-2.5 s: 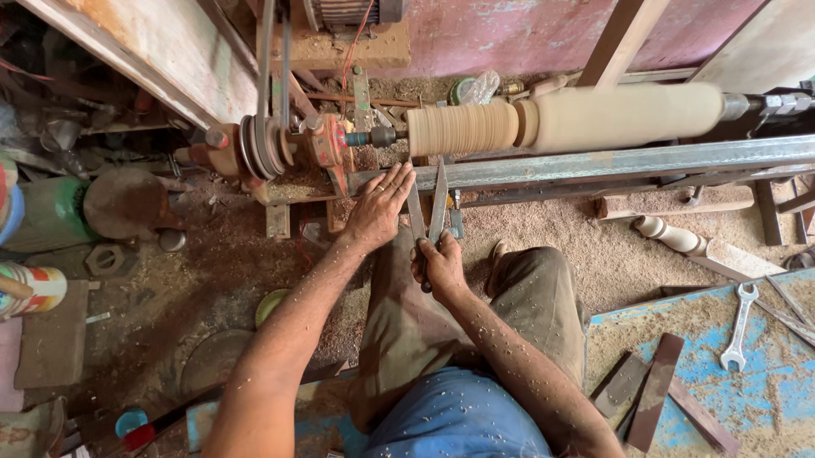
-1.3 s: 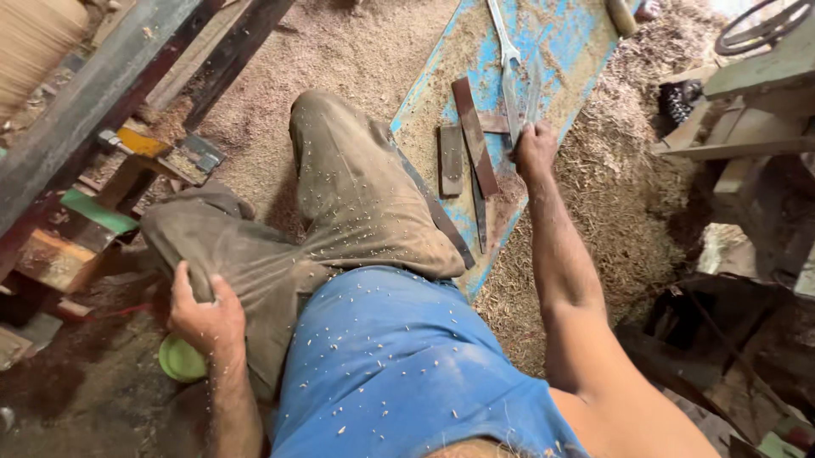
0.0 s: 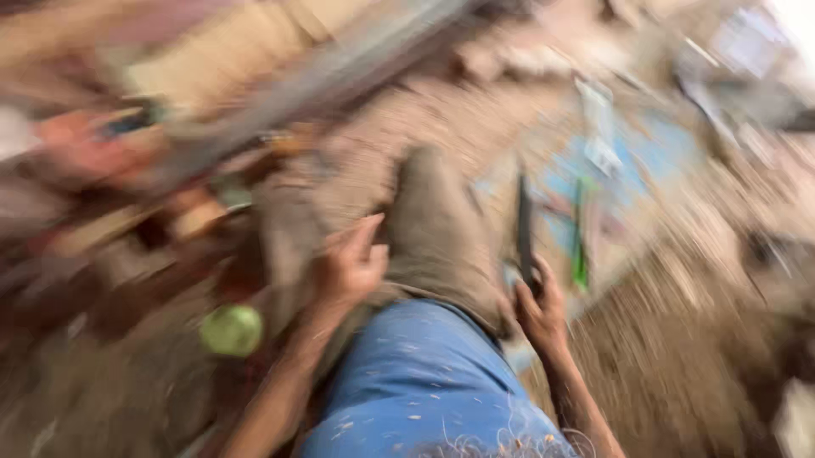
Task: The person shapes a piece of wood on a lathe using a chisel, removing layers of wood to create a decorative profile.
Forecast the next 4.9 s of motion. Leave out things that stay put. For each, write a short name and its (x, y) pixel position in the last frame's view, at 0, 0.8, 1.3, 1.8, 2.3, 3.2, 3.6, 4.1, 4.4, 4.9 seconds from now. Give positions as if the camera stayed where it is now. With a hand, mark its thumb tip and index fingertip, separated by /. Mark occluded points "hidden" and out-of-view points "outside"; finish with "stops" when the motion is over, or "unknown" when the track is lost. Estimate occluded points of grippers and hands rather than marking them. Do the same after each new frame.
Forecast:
flat dark steel chisel: (525, 232) (294, 185) (294, 185) (295, 184) (295, 177) (294, 182) (295, 179) (291, 175) (294, 184) (288, 183)
left hand: (378, 245)/(377, 217) (249, 175)/(274, 136) (247, 169)/(277, 139) (237, 159)/(275, 133) (245, 180)/(266, 128) (252, 208)/(275, 136) (227, 151)/(277, 129) (248, 191)/(262, 128) (247, 183)/(264, 137) (250, 170)/(264, 136)
right hand: (517, 282)/(527, 257) (312, 231)/(318, 191) (318, 233)/(322, 194) (322, 230)/(325, 192) (335, 221)/(327, 179) (315, 230)/(320, 190) (327, 228)/(330, 190) (323, 222)/(321, 180) (331, 227)/(325, 192) (319, 231)/(318, 191)

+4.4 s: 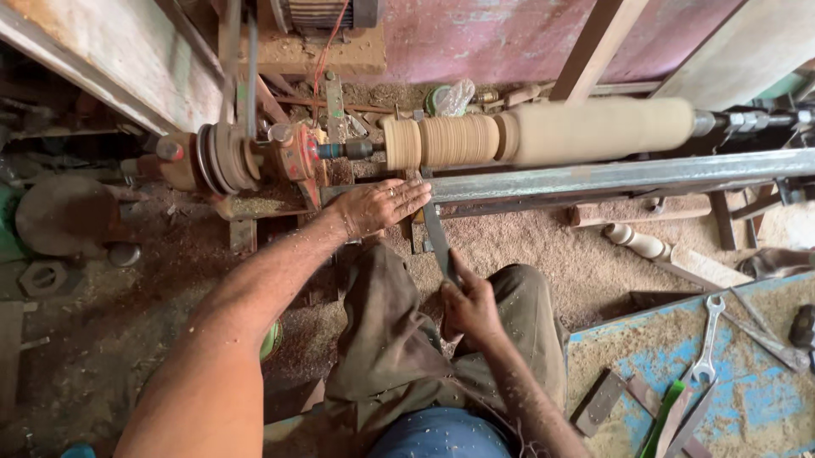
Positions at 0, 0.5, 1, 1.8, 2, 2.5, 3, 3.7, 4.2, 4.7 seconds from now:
flat dark steel chisel: (437, 238) (433, 237) (427, 236) (429, 232) (427, 235) (420, 230) (417, 234) (429, 236) (440, 235) (442, 229)
left hand: (386, 217)/(429, 190) (399, 210)/(428, 189) (398, 223)/(432, 183) (397, 227)/(432, 183) (399, 229)/(429, 187) (402, 223)/(429, 187) (396, 229)/(429, 189) (402, 204)/(439, 187) (402, 192)/(440, 190) (382, 230)/(438, 184)
right hand: (447, 287)/(451, 254) (436, 286)/(447, 250) (423, 284)/(438, 250) (423, 278)/(442, 244) (424, 283)/(441, 248) (412, 281)/(433, 249) (407, 278)/(429, 245) (422, 283)/(443, 251) (440, 284)/(453, 251) (446, 274)/(457, 239)

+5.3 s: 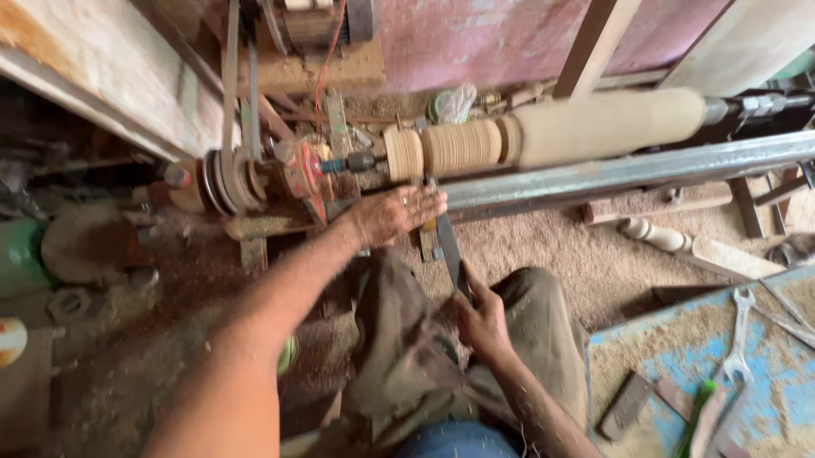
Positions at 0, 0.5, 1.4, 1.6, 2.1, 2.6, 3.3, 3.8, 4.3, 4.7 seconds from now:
flat dark steel chisel: (448, 246) (457, 244) (469, 230) (461, 235) (462, 235) (462, 232) (456, 239) (452, 239) (460, 233) (462, 231)
right hand: (459, 297)/(467, 262) (463, 292)/(473, 258) (490, 278)/(491, 244) (473, 286)/(475, 255) (477, 282)/(477, 250) (474, 280)/(477, 248) (459, 288)/(468, 255) (461, 291)/(471, 257) (477, 288)/(481, 253) (477, 279)/(479, 247)

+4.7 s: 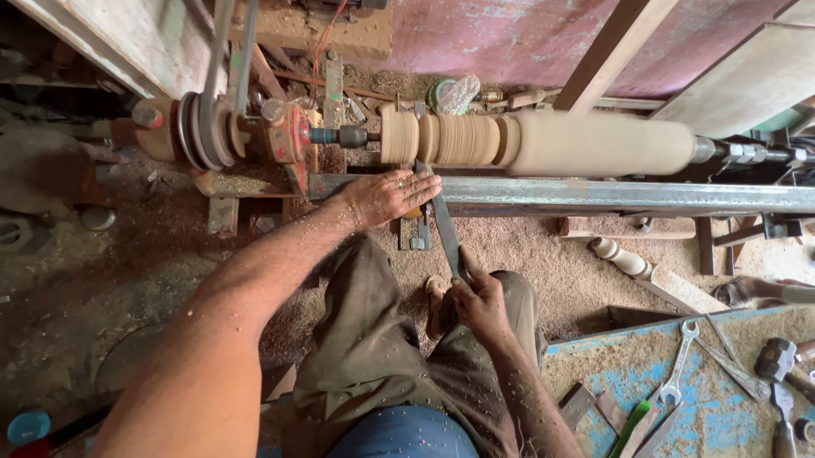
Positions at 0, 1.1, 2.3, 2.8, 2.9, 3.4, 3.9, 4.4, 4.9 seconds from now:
flat dark steel chisel: (446, 229) (452, 228) (429, 238) (452, 228) (453, 235) (425, 234) (445, 232) (437, 234) (439, 239)
left hand: (409, 195)/(437, 188) (405, 192)/(435, 186) (393, 193)/(441, 193) (373, 225)/(437, 188) (383, 223)/(444, 185) (384, 227)/(441, 189) (397, 202)/(446, 184) (391, 190)/(440, 185) (402, 189)/(442, 191)
right hand: (453, 280)/(460, 248) (469, 277)/(472, 243) (414, 286)/(436, 254) (460, 279)/(469, 245) (466, 283)/(471, 247) (399, 282)/(429, 252) (445, 284)/(457, 250) (433, 282)/(448, 248) (436, 288)/(450, 252)

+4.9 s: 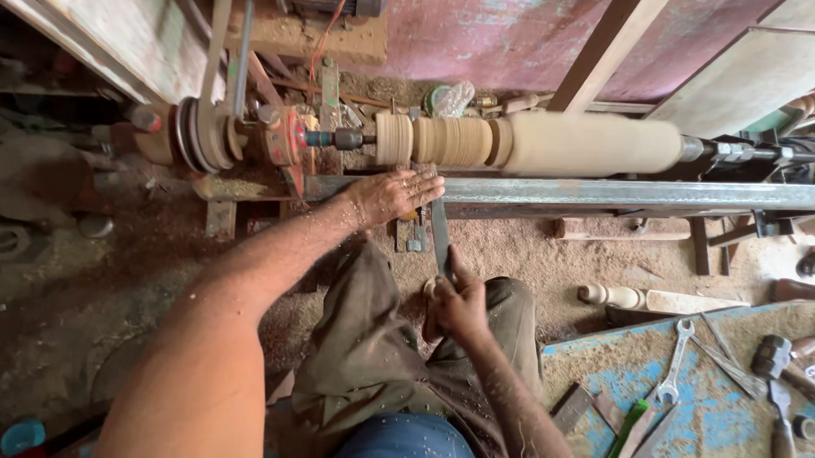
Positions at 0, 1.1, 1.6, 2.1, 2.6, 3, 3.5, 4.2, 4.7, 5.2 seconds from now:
flat dark steel chisel: (439, 233) (456, 219) (419, 229) (448, 226) (421, 227) (429, 225) (417, 231) (407, 229) (394, 227) (411, 226)
left hand: (403, 185)/(442, 186) (405, 187)/(438, 179) (401, 189)/(437, 185) (415, 194)/(438, 181) (400, 183)/(426, 176) (373, 204)/(416, 182) (380, 196)/(419, 186) (367, 219)/(417, 183) (364, 219)/(401, 190) (362, 225)/(405, 185)
right hand: (437, 281)/(450, 246) (473, 269)/(472, 234) (403, 279)/(427, 248) (461, 275)/(465, 238) (417, 275)/(431, 242) (445, 274)/(448, 238) (414, 285)/(430, 252) (395, 275)/(419, 243) (381, 277)/(402, 244) (420, 280)/(426, 243)

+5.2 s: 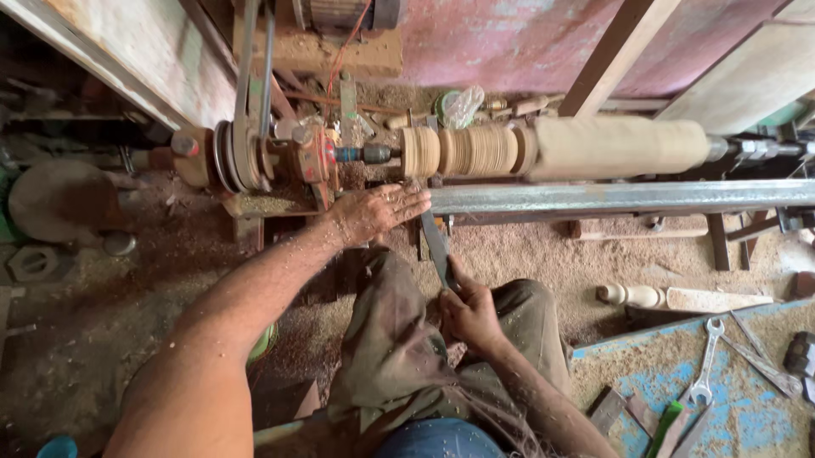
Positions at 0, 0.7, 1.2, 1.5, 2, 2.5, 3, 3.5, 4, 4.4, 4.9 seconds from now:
flat dark steel chisel: (434, 242) (433, 239) (416, 245) (427, 240) (405, 244) (425, 234) (424, 248) (425, 253) (420, 247) (435, 245) (418, 252)
left hand: (385, 242)/(428, 201) (381, 197)/(425, 199) (385, 198)/(424, 201) (382, 205)/(423, 199) (389, 217)/(415, 200) (377, 225)/(406, 202) (396, 223)/(431, 203) (394, 206)/(419, 206) (392, 199)/(426, 198) (402, 200)/(428, 197) (398, 205)/(428, 203)
right hand: (446, 294)/(450, 258) (441, 285)/(447, 251) (410, 297)/(428, 261) (432, 292)/(437, 257) (412, 304)/(423, 275) (456, 285)/(453, 248) (425, 295)/(450, 260) (433, 303)/(437, 265) (417, 298)/(431, 260) (447, 290)/(452, 253) (410, 302)/(429, 266)

